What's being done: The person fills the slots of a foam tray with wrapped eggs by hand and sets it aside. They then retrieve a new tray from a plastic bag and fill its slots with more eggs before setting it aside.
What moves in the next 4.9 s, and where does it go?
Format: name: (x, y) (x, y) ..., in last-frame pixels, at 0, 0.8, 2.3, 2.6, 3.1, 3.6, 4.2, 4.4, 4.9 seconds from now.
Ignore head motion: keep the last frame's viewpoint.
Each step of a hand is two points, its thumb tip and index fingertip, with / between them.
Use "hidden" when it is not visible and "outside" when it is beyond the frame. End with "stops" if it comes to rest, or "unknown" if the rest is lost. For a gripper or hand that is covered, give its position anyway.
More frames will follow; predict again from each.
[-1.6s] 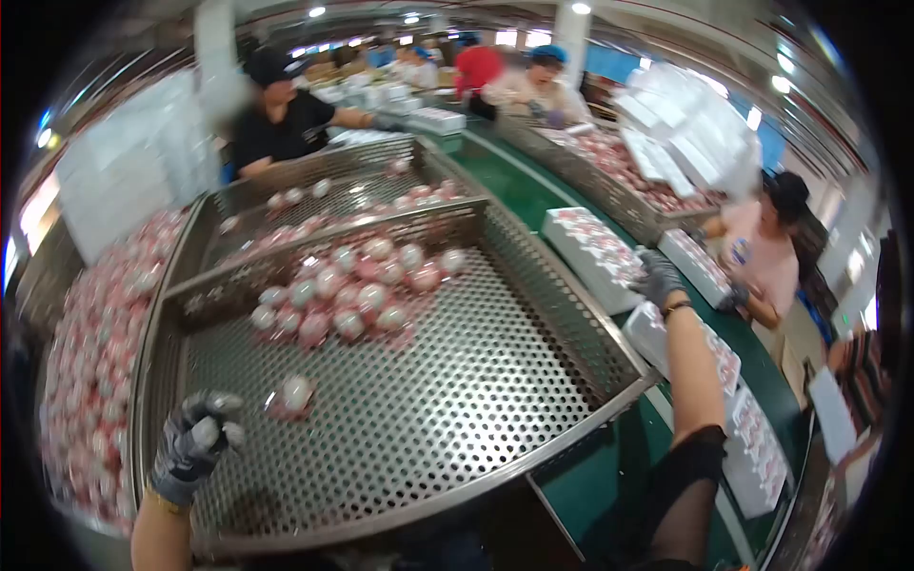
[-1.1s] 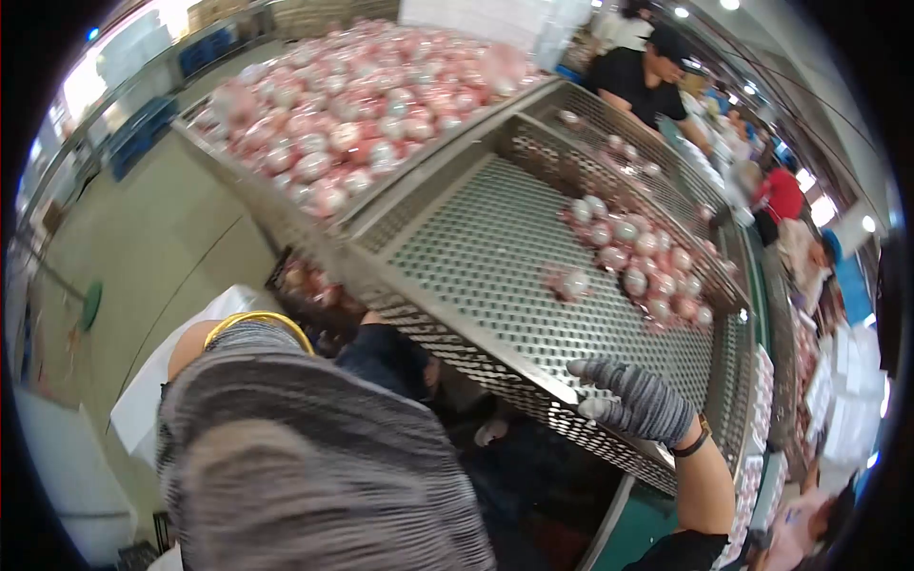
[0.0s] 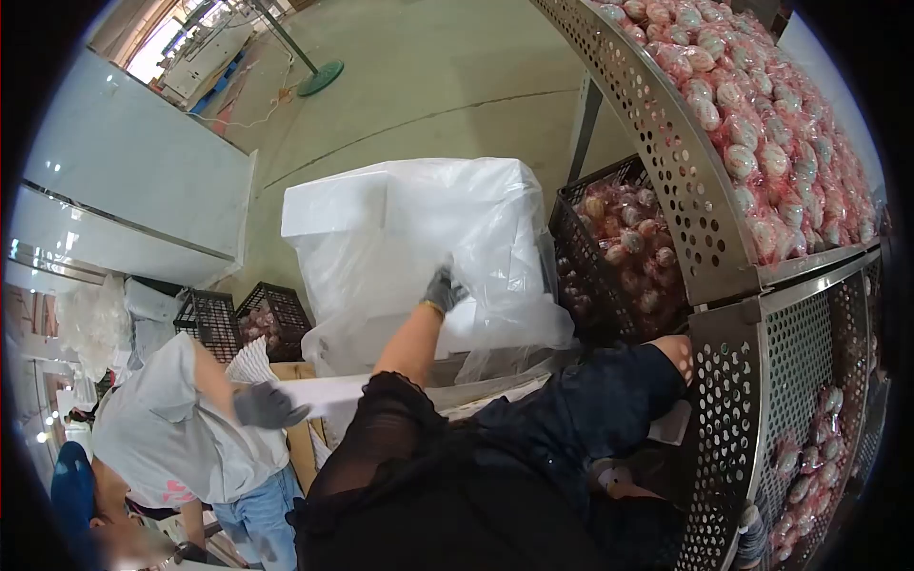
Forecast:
white ten-slot foam tray: hidden (417, 325) (835, 487) (768, 513) (759, 541) (788, 533) (736, 523) (727, 510) (737, 519)
flat white foam lid: hidden hidden hidden hidden (783, 530) (745, 569) stops
large clear plastic bag: (428, 264) (707, 464) stops
left hand: (444, 254)/(460, 261) (398, 300)/(408, 314) (849, 438)/(861, 419) (802, 444)/(800, 428) (795, 501)/(798, 484) (841, 479)/(841, 467) (768, 489)/(774, 466) (774, 497)/(778, 471) (792, 472)/(807, 455)

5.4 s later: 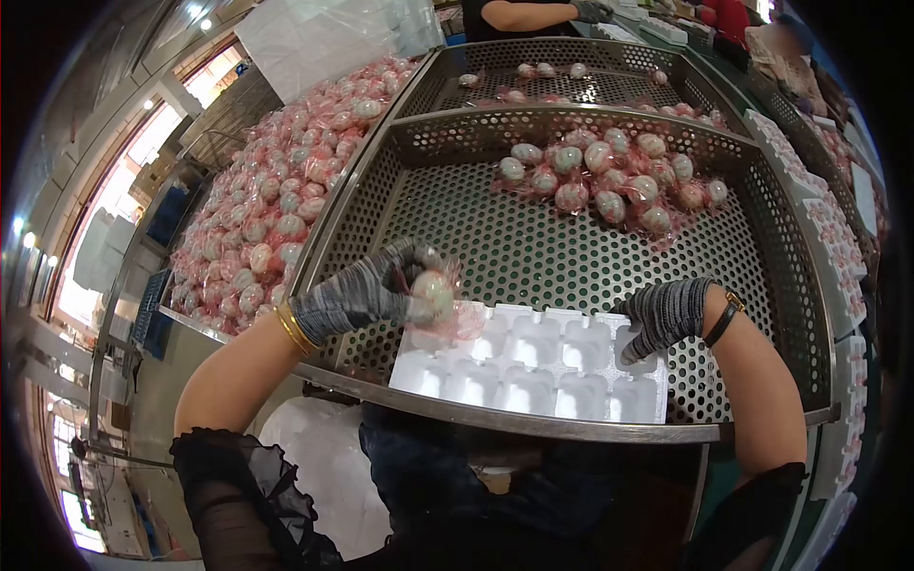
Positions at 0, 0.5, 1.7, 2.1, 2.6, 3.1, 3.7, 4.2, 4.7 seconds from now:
white ten-slot foam tray: (530, 365) (531, 367) (539, 345) (541, 350) (537, 355) (533, 363) (523, 364) (527, 362) (532, 363)
egg in red-printed wrap: (433, 295) (437, 330) stops
egg in red-printed wrap: (511, 168) (511, 168) (513, 170) (510, 182) (511, 290) (485, 318) (475, 324) (475, 333) (473, 336)
egg in red-printed wrap: (543, 181) (543, 181) (543, 181) (543, 181) (543, 181) (543, 181) (543, 181) (543, 181) (524, 228)
left hand: (428, 313)/(447, 267) (442, 338)/(452, 297) (495, 175)/(494, 162) (520, 182)/(526, 177) (520, 315)/(512, 272) (496, 327)/(478, 293) (475, 336)/(485, 300) (485, 320)/(491, 310) (543, 231)/(542, 225)
right hand: (623, 366)/(630, 326) (622, 366)/(632, 329) (637, 326)/(645, 317) (636, 331)/(636, 319) (627, 332)/(636, 320) stops

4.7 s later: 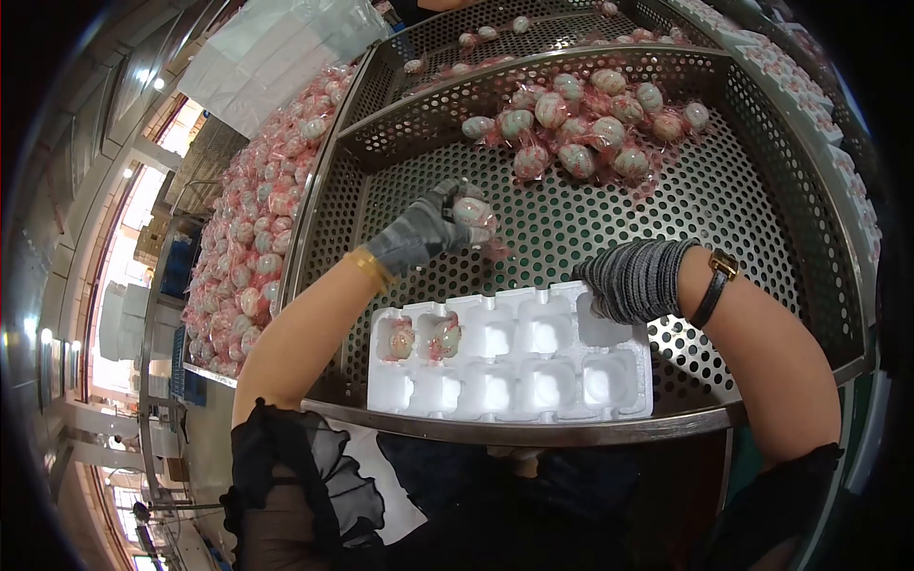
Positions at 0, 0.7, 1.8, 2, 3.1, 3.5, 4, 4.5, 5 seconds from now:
egg in red-printed wrap: (473, 214) (489, 334) stops
egg in red-printed wrap: (530, 163) (530, 163) (539, 160) (535, 164) (553, 334) (549, 338) (545, 335) stops
egg in red-printed wrap: (516, 124) (516, 124) (516, 124) (516, 124) (516, 124) (516, 124) (516, 124) (523, 141) (529, 168)
left hand: (487, 214)/(487, 207) (485, 365)/(513, 314) (544, 172)/(536, 132) (544, 162)/(531, 132) (564, 352)/(560, 311) (536, 347)/(563, 334) (545, 338)/(551, 335) (522, 151)/(517, 146) (537, 168)/(561, 159)
right hand: (604, 307)/(597, 287) (599, 309)/(610, 297) (605, 308)/(606, 296) (603, 312)/(608, 296) (602, 309)/(609, 294) (610, 301)/(613, 297) (607, 303)/(605, 297) (599, 313)/(601, 298) (606, 315)/(607, 291)

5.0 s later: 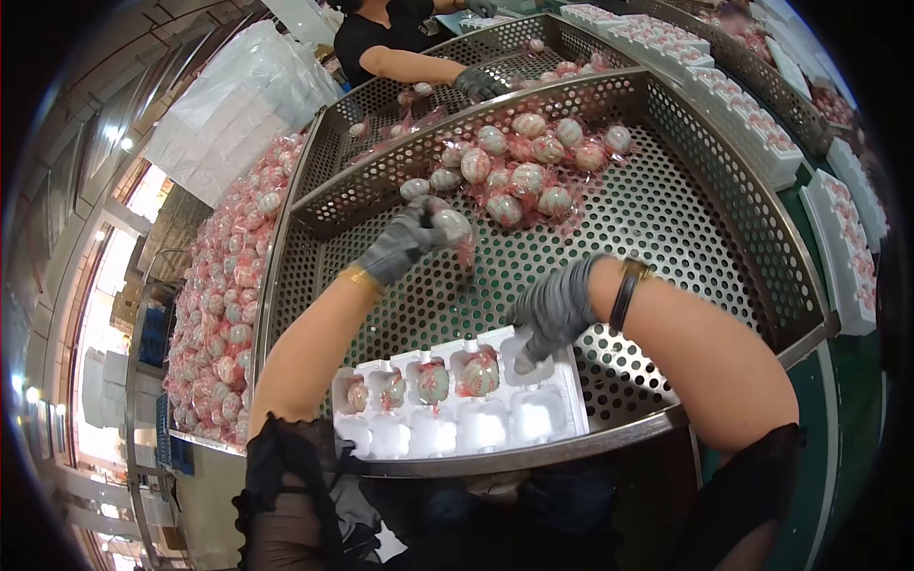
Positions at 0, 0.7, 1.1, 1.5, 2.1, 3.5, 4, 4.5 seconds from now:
white ten-slot foam tray: (457, 400) (460, 407) (460, 407) (460, 407) (454, 399) (435, 335) (400, 342) (475, 332)
flat white foam lid: hidden hidden hidden hidden hidden (513, 382) (470, 343) (572, 407)
egg in red-printed wrap: (451, 227) (528, 367) (525, 364) (529, 365) (331, 438) stops
left hand: (454, 228)/(479, 214) (518, 366)/(542, 337) (531, 363)/(548, 341) (540, 370)/(546, 342) (558, 332)/(563, 319) (374, 248)/(378, 252) (387, 259)/(381, 270) (407, 260)/(414, 272)
right hand: (533, 349)/(536, 327) (547, 334)/(542, 320) (530, 315)/(549, 311) (510, 286)/(519, 281) (576, 248)/(584, 253) (468, 320)/(483, 273) (469, 401)/(495, 331) (514, 306)/(554, 298)

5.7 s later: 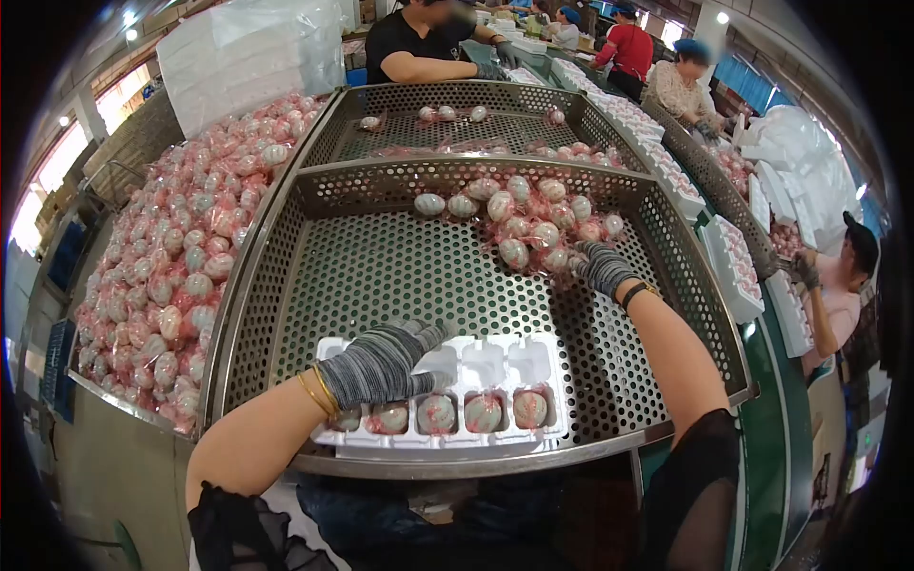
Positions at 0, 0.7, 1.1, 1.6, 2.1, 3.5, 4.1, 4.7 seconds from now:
white ten-slot foam tray: (440, 390) (421, 404) (418, 404) (418, 404) (415, 407) (414, 407) (410, 407) (405, 406)
egg in red-printed wrap: (574, 261) (536, 302) (462, 311) (492, 300) (511, 369) (516, 373) hidden hidden
egg in red-printed wrap: (514, 253) (514, 253) (514, 253) (514, 253) (514, 253) (509, 314) (507, 354) (497, 366)
left hand: (432, 377)/(438, 338) (425, 379)/(427, 345) (457, 347)/(466, 279) (473, 369)/(465, 299) (455, 378)/(438, 345) (430, 380)/(415, 356) (423, 379)/(416, 350) (415, 377)/(419, 350)
right hand: (564, 263)/(571, 247) (549, 326)/(536, 261) (476, 341)/(469, 274) (499, 351)/(493, 269) (528, 378)/(518, 342) (492, 311)/(496, 299) (472, 387)/(463, 323) (465, 365)/(454, 332)

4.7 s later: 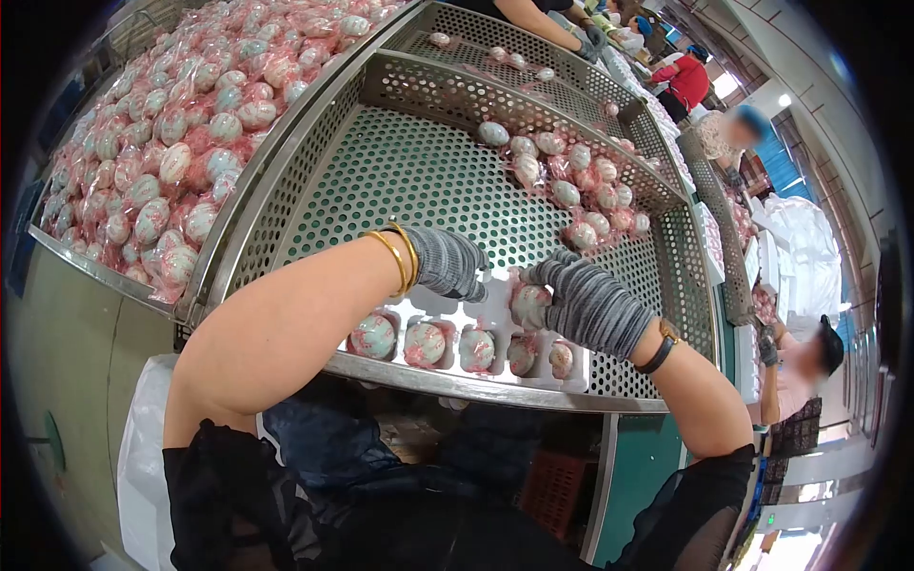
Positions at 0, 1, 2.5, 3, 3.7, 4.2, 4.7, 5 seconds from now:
white ten-slot foam tray: (471, 325) (474, 326) (513, 325) (511, 326) (527, 327) (525, 322) (526, 323) (514, 322)
egg in red-printed wrap: (530, 305) (524, 311) hidden hidden hidden (576, 309) hidden hidden
egg in red-printed wrap: (581, 236) (581, 236) (547, 300) (539, 304) (537, 310) (547, 303) (547, 303) hidden
egg in red-printed wrap: (597, 224) (597, 224) (597, 224) (597, 224) (597, 224) (596, 232) (560, 246) (527, 298)
left hand: (479, 299)/(476, 272) (457, 313)/(461, 270) (500, 304)/(473, 269) (494, 309)/(471, 270) (497, 308)/(474, 283) (471, 290)/(454, 265) (476, 283)/(451, 273) (484, 280)/(442, 276)
right hand: (538, 304)/(532, 272) (529, 320)/(526, 305) (564, 298)/(558, 278) (549, 307)/(541, 291) (535, 312)/(535, 300) (592, 245)/(602, 226) (551, 267)/(570, 209) (539, 313)/(532, 265)

